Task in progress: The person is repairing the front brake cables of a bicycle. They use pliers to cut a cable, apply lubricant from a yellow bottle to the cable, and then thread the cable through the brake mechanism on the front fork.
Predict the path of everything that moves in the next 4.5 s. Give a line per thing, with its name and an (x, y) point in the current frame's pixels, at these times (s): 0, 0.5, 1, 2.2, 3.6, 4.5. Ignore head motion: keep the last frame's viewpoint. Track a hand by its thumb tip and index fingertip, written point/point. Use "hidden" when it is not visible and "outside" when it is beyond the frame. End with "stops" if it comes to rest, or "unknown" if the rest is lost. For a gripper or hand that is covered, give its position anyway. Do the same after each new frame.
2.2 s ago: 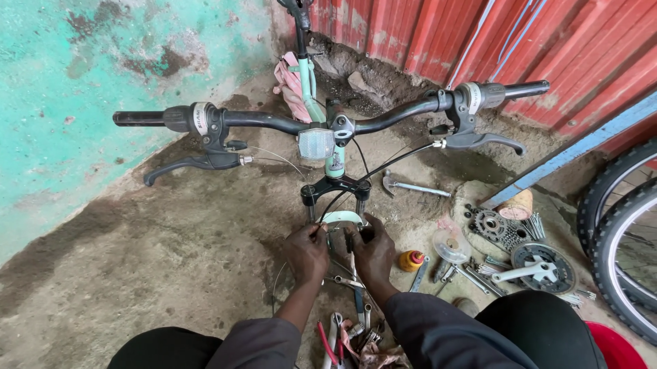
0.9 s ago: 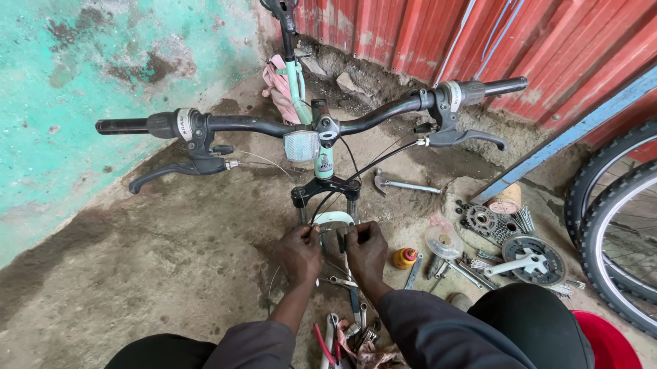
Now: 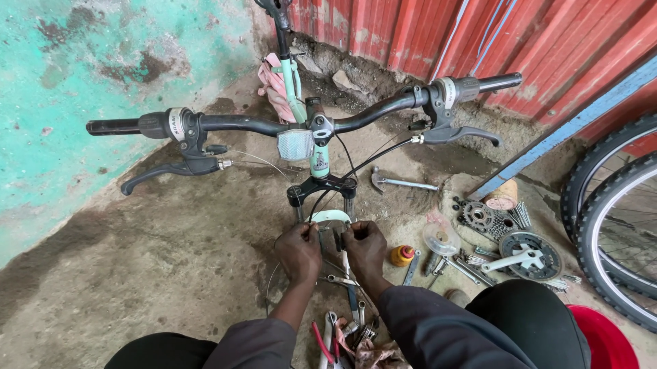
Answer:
left hand: (313, 225)/(311, 226) (313, 226)/(311, 228) (318, 235)/(301, 233) (304, 233)/(301, 228) (320, 238)/(307, 231) (309, 235)/(307, 231)

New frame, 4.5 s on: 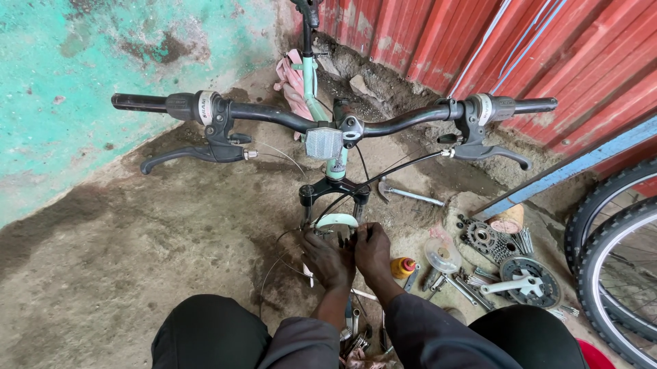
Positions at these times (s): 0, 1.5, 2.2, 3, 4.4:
left hand: (315, 238)/(313, 233) (316, 238)/(312, 233) (341, 239)/(313, 234) (335, 238)/(313, 234) (325, 237)/(315, 234)
right hand: (362, 227)/(360, 233) (371, 228)/(361, 230) (350, 235)/(360, 241) (360, 234)/(357, 242) (352, 235)/(359, 240)

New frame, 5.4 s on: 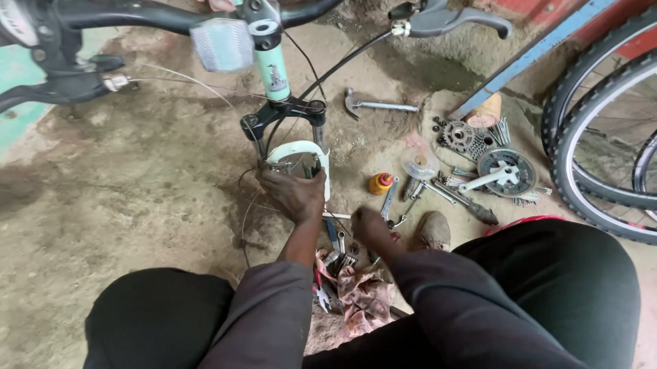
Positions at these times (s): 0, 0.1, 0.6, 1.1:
right hand: (351, 221)/(354, 225) (345, 245)/(351, 243) (338, 261)/(356, 264) (339, 240)/(346, 230)

